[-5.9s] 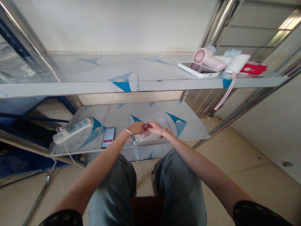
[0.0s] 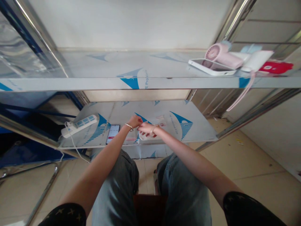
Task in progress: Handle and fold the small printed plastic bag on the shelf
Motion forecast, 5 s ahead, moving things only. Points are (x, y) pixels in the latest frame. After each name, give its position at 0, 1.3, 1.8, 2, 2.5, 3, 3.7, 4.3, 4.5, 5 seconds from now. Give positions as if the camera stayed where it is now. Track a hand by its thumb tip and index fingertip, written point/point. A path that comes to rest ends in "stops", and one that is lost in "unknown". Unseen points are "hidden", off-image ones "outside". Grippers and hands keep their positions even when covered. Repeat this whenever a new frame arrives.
small clear plastic bag: (141, 126) (152, 122) (152, 123) (152, 123) (151, 123) stops
left hand: (140, 124)/(142, 124) (151, 121)/(153, 120) (151, 122)/(153, 122) (151, 121)/(152, 122) (150, 122)/(148, 124) (150, 121)/(148, 122) (150, 125)/(152, 123) (150, 127)/(147, 125) (151, 129)/(147, 127) (153, 128)/(151, 121)

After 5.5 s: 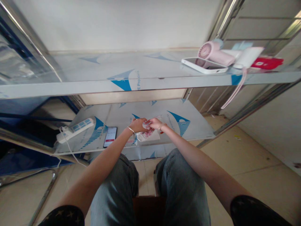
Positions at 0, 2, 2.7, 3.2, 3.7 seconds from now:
left hand: (150, 131)/(147, 123) (144, 130)/(143, 125) (143, 130)/(142, 124) (141, 130)/(140, 125) (142, 129)/(140, 126)
right hand: (149, 128)/(145, 126) (145, 136)/(147, 136) unknown

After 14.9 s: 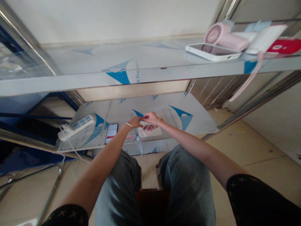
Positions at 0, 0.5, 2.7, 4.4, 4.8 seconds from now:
right hand: (142, 120)/(142, 120) (148, 132)/(147, 132) (143, 122)/(143, 121) (152, 128)/(154, 126) (149, 122)/(151, 121)

